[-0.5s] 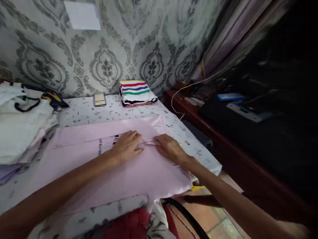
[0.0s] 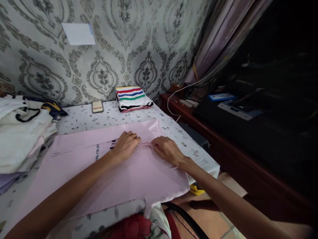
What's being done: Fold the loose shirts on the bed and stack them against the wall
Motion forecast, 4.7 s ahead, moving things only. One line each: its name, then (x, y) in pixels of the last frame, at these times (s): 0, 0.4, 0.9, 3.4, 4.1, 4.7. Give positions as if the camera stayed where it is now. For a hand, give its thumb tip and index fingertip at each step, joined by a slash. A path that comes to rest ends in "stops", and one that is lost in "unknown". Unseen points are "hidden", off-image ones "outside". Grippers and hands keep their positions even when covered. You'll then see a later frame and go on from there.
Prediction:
pink printed T-shirt: (118, 166) (116, 167) (124, 162) (114, 151) (115, 152) (124, 149)
left hand: (132, 142)/(137, 145) (146, 148)/(146, 139) (109, 142)/(106, 131) (43, 161)/(44, 165) (134, 135)/(133, 135) (142, 126)/(139, 126)
right hand: (154, 145)/(152, 146) (145, 127)/(145, 120) (143, 127)/(144, 120) (170, 150)/(173, 155) (184, 144)/(176, 152) (177, 154)/(177, 154)

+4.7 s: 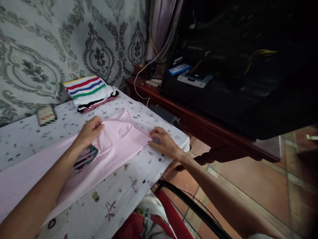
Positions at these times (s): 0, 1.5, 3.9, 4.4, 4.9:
pink printed T-shirt: (87, 163) (81, 163) (74, 168) (76, 163) (77, 164)
left hand: (104, 125)/(101, 126) (75, 144)/(78, 141) unknown
right hand: (150, 142)/(150, 142) (130, 131)/(126, 130) (112, 156)/(109, 141) (147, 141)/(148, 138) (148, 142)/(149, 141)

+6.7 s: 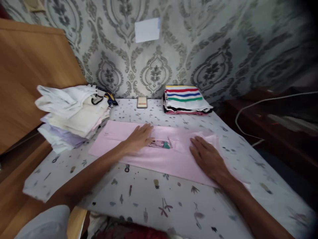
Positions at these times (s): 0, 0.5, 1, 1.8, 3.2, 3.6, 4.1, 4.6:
pink printed T-shirt: (157, 149) (153, 148) (157, 150) (158, 149) (176, 153) (177, 151) (175, 152) (178, 152)
left hand: (154, 138)/(153, 127) (115, 125)/(115, 118) (112, 124)/(114, 120) (112, 118)/(115, 116) (165, 126)/(162, 124) (161, 131)/(164, 128) (141, 141)/(141, 131) (144, 123)/(141, 126)
right hand: (191, 147)/(188, 140) (176, 149)/(174, 140) (107, 150)/(110, 139) (100, 145)/(99, 144) (166, 166)/(159, 156) (172, 162)/(169, 151) (155, 134)/(155, 128) (152, 135)/(153, 128)

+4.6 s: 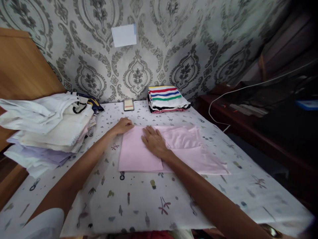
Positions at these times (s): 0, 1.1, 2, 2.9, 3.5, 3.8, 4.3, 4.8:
pink printed T-shirt: (169, 149) (167, 151) (165, 154) (160, 153) (163, 150) (163, 150) (188, 150) (194, 154)
left hand: (133, 126)/(131, 129) (135, 169)/(133, 168) (109, 169)/(116, 164) (123, 154)/(126, 155) (126, 133)/(123, 127) (130, 130)/(127, 129) (160, 111)/(159, 106) (199, 126)/(200, 124)
right hand: (143, 137)/(143, 130) (142, 137)/(142, 132) (141, 139)/(138, 133) (111, 183)/(116, 171) (115, 183)/(117, 172) (123, 168)/(121, 166) (167, 167)/(167, 166) (232, 172)/(235, 176)

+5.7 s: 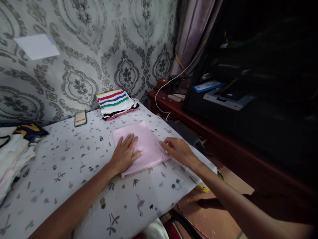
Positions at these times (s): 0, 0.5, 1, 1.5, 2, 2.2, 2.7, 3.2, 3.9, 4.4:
left hand: (141, 152)/(136, 138) (141, 152)/(139, 138) (143, 158)/(141, 141) (126, 140)/(129, 132) (145, 125)/(147, 119) (146, 128)/(146, 119) (164, 193)/(164, 175) (117, 198)/(129, 176) (109, 208)/(116, 196) (127, 187)/(129, 170)
right hand: (157, 143)/(164, 150) (143, 121)/(142, 123) (142, 120)/(140, 121) (125, 162)/(125, 145) (125, 162)/(122, 150) (138, 142)/(132, 140) (139, 135)/(135, 134) (114, 135)/(114, 131) (115, 136)/(114, 132) (119, 132)/(116, 130)

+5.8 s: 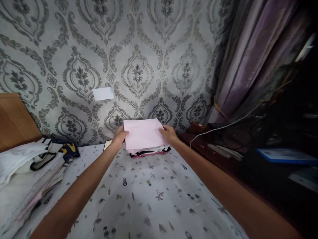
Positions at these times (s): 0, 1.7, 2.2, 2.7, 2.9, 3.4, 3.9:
pink printed T-shirt: (144, 134) (134, 145) stops
white shirt: (17, 158) (17, 158) outside (14, 160) (87, 153) (101, 179) (142, 229)

